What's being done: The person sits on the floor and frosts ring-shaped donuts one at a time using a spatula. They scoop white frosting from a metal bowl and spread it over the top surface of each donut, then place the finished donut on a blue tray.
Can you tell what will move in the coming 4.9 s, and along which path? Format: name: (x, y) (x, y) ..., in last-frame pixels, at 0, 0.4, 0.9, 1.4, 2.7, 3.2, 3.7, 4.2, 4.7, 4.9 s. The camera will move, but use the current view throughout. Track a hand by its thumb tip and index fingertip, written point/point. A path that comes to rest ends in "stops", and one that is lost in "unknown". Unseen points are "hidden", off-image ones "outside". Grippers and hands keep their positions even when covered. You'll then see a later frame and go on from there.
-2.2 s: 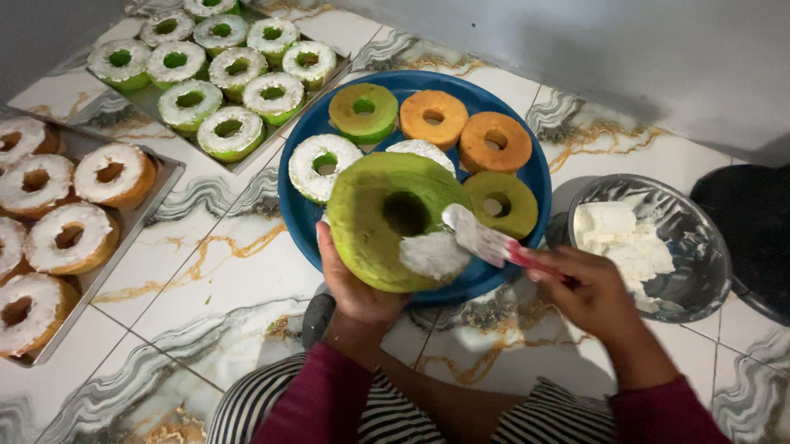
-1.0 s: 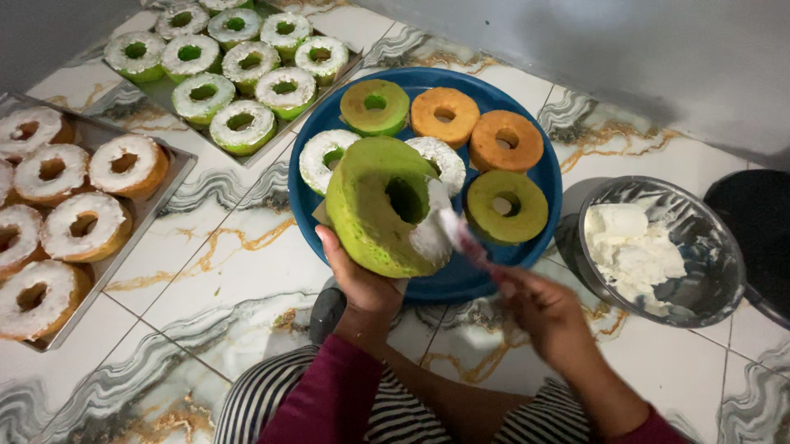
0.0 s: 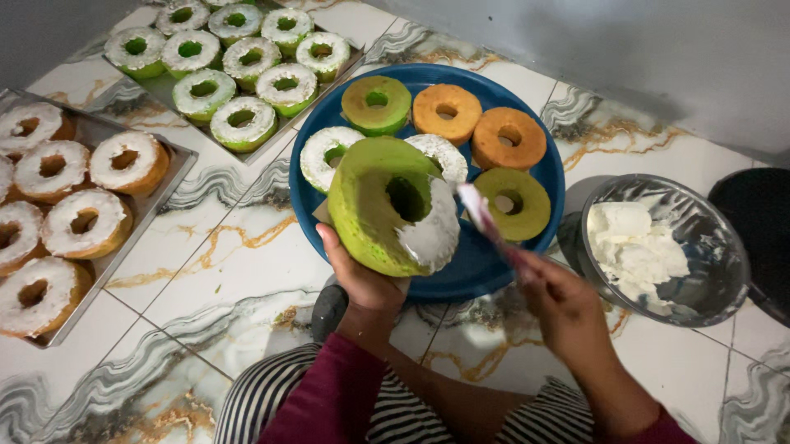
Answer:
green ring donut: (393, 206) (400, 207) (401, 209) (398, 204) (414, 209) (410, 212) (418, 215) (401, 208) (393, 202) (388, 201)
red-handled spatula: (496, 238) (488, 239) (489, 260) (457, 274) (587, 249) (520, 284) (521, 246) (505, 272) (496, 268) (465, 275)
left hand: (319, 229)/(365, 187) (322, 224)/(371, 185) (319, 216)/(373, 178) (323, 221)/(371, 182) (349, 204)/(393, 181) (348, 199)/(393, 181) (357, 206)/(396, 183) (342, 199)/(385, 175) (338, 220)/(369, 183) (329, 210)/(367, 181)
right hand: (511, 284)/(500, 265) (505, 290)/(489, 272) (523, 287)/(506, 268) (496, 303)/(481, 287) (604, 263)/(580, 251) (551, 291)/(536, 267) (542, 283)/(527, 264) (536, 287)/(522, 267) (518, 290)/(504, 279) (503, 300)/(491, 281)

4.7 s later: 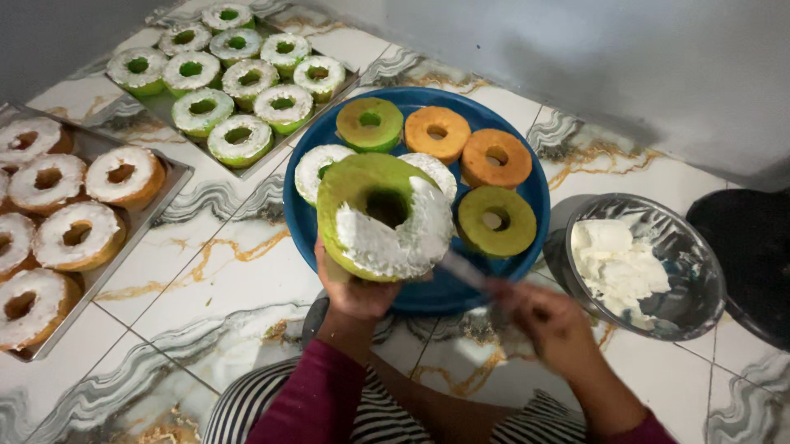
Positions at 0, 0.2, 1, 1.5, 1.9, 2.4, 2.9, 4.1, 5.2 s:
green ring donut: (384, 217) (380, 216) (380, 221) (383, 217) hidden hidden hidden hidden (426, 248)
red-handled spatula: (484, 282) (454, 289) (426, 306) (533, 227) (475, 234) (460, 258) (459, 250) (629, 267) (483, 233)
right hand: (505, 305)/(492, 293) (491, 314)/(479, 296) (473, 317)/(458, 297) (547, 274)/(536, 252) (496, 276)/(486, 249) (489, 282)/(477, 255) (505, 283)/(493, 259) (649, 274)/(631, 279) (512, 279)/(498, 256)

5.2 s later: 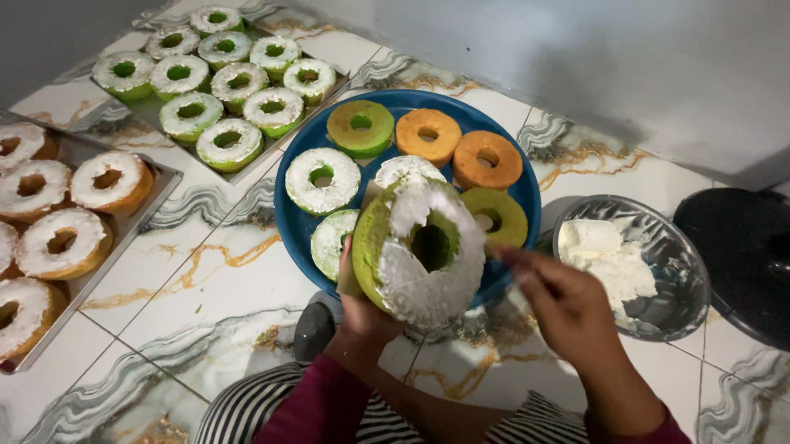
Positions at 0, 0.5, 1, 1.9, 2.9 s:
red-handled spatula: (475, 234) (477, 231) (471, 263) (468, 246) (477, 245)
left hand: (346, 238)/(404, 219) (349, 236)/(407, 218) (334, 230)/(388, 208) (363, 236)/(414, 223) (349, 245)/(403, 218)
right hand: (504, 280)/(490, 257) (510, 267)/(494, 246) (503, 277)/(495, 262) (500, 274)/(488, 256) (489, 284)/(488, 279)

